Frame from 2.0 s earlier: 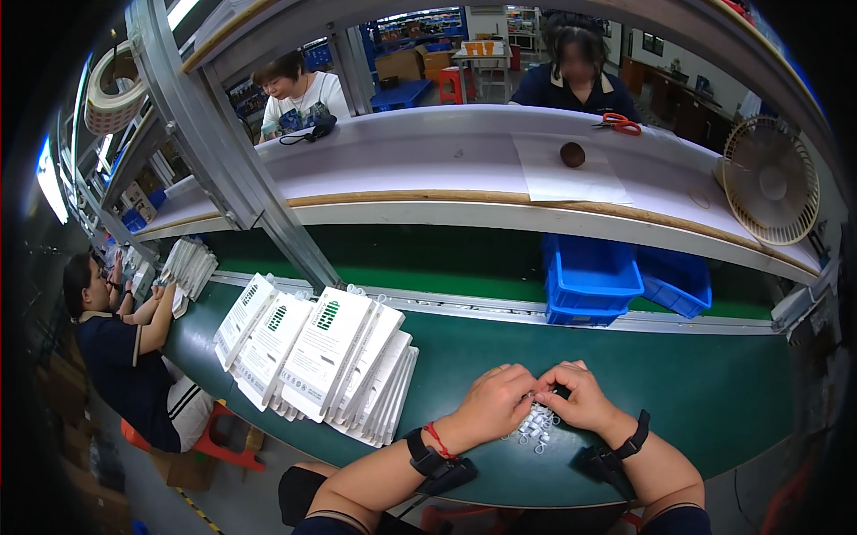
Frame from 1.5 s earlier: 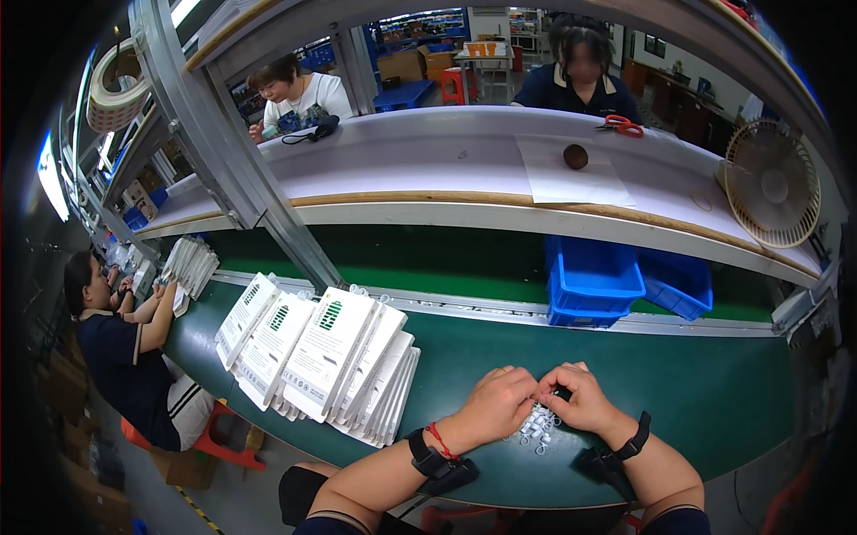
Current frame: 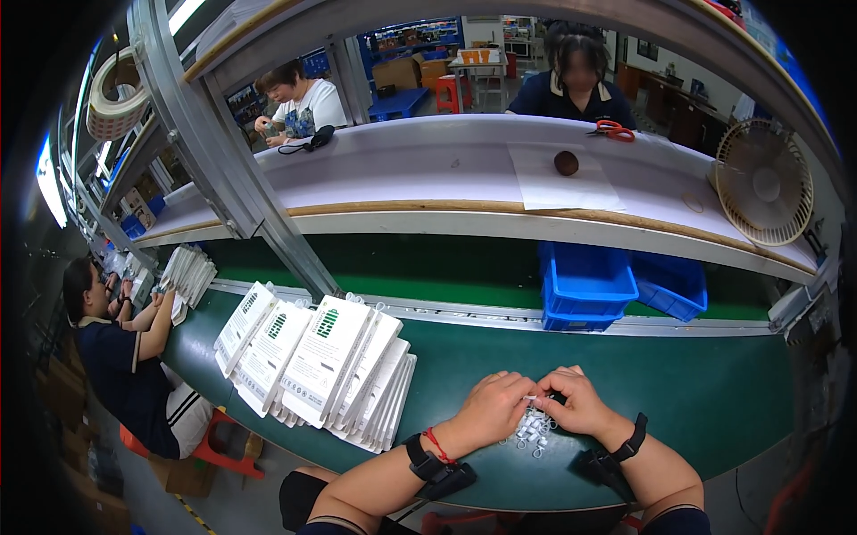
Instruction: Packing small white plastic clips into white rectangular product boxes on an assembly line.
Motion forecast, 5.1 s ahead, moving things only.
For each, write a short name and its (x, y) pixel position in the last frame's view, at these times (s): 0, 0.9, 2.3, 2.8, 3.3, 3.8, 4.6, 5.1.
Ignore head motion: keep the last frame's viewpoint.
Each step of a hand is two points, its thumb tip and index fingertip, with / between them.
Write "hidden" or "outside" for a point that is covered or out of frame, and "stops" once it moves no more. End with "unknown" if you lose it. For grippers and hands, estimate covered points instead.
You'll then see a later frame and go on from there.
left hand: (528, 402)/(532, 395) (529, 405)/(532, 396) (527, 404)/(529, 397) (526, 402)/(527, 393) (529, 406)/(527, 398) (527, 406)/(525, 400) (521, 399)/(528, 392) (513, 424)/(520, 381)
right hand: (535, 406)/(539, 399) (536, 404)/(538, 397) (535, 400)/(536, 396) (534, 402)/(535, 395) (535, 402)/(538, 400) (537, 404)/(540, 400) (534, 404)/(537, 395) (542, 476)/(555, 382)

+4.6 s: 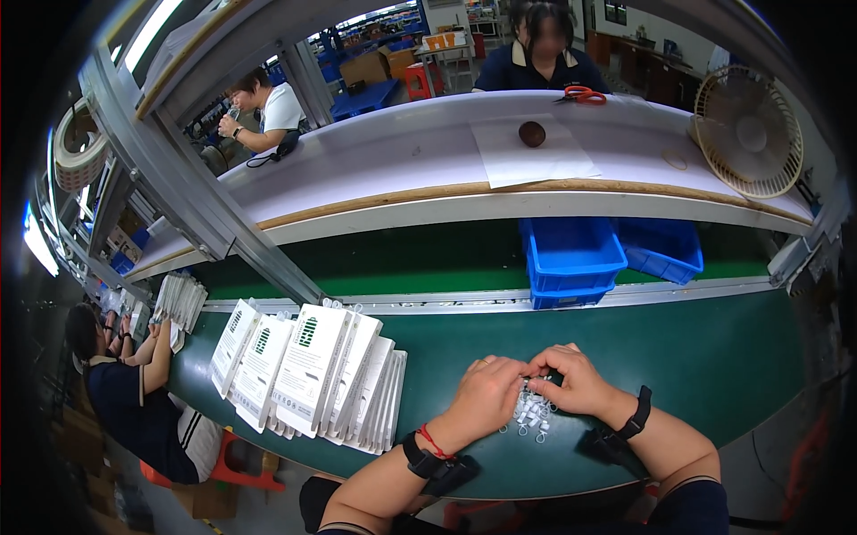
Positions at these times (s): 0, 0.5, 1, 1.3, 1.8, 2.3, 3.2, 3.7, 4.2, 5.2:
pile of white plastic clips: (533, 411) (527, 401) (524, 402) (515, 395) (511, 391) (519, 396) (620, 359) (637, 365) stops
left hand: (519, 383)/(524, 375) (513, 409)/(515, 364) (506, 427)/(513, 372) (518, 407)/(512, 367) (497, 379)/(497, 371) (495, 369)/(499, 356) (508, 380)/(503, 353) (529, 394)/(506, 343) (532, 472)/(535, 417) (505, 473)/(541, 487)
right hand: (532, 386)/(535, 377) (548, 460)/(551, 362) (518, 448)/(528, 358) (500, 430)/(511, 348) (495, 403)/(502, 371) (522, 396)/(522, 390) (601, 396)/(629, 336) (534, 464)/(576, 410) (548, 463)/(588, 398) (510, 505)/(498, 439)

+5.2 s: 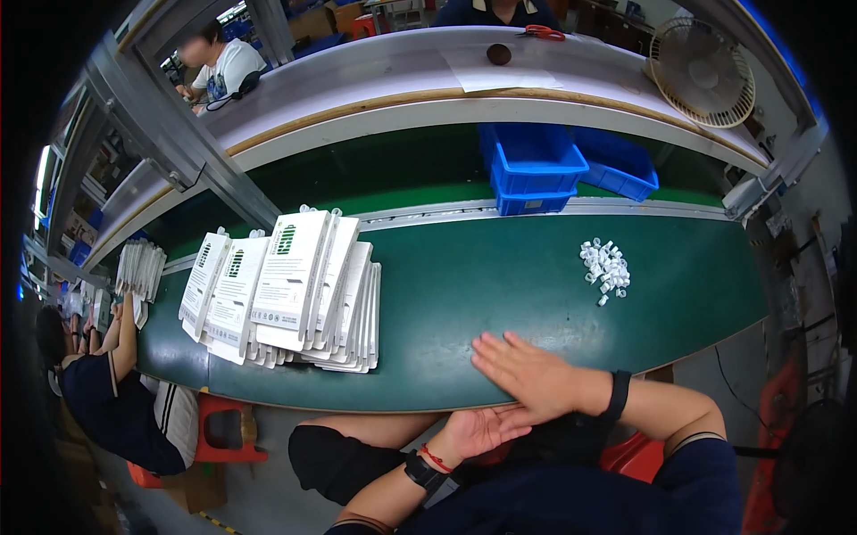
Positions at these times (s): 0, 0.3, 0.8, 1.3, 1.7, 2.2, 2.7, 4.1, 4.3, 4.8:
pile of white plastic clips: (605, 267) (605, 267) (605, 267) (605, 267) (605, 267) (605, 267) (605, 267) (508, 307) (502, 307) (520, 303)
bunch of tiny white plastic scraps: hidden hidden (509, 431) (569, 400) (611, 374) hidden hidden hidden hidden hidden
left hand: (490, 390)/(527, 401) (485, 393)/(520, 400) (529, 408)/(548, 428) (608, 379)/(612, 370) (603, 423)/(625, 380) (483, 384)/(478, 361) (497, 385)/(485, 363) stops
right hand: (503, 419)/(481, 350) (499, 474)/(476, 433) (567, 408)/(543, 436) (595, 343)/(562, 341) (649, 351)/(632, 367) (673, 366)/(653, 364) (727, 337)/(740, 333) (514, 314)/(509, 307) (502, 321)/(492, 304) (623, 268)/(614, 259)

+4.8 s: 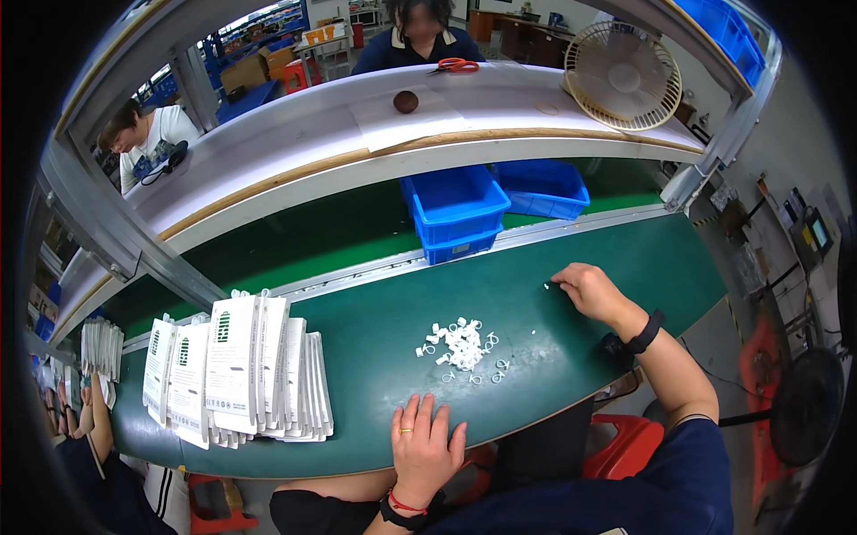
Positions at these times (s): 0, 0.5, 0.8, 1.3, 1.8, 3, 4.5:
right hand: (563, 289)/(553, 282) (587, 320)/(572, 302) (654, 356)/(650, 336) (672, 348)/(675, 344) (563, 351)/(540, 332) (644, 349)/(656, 330) (530, 380)/(505, 328)

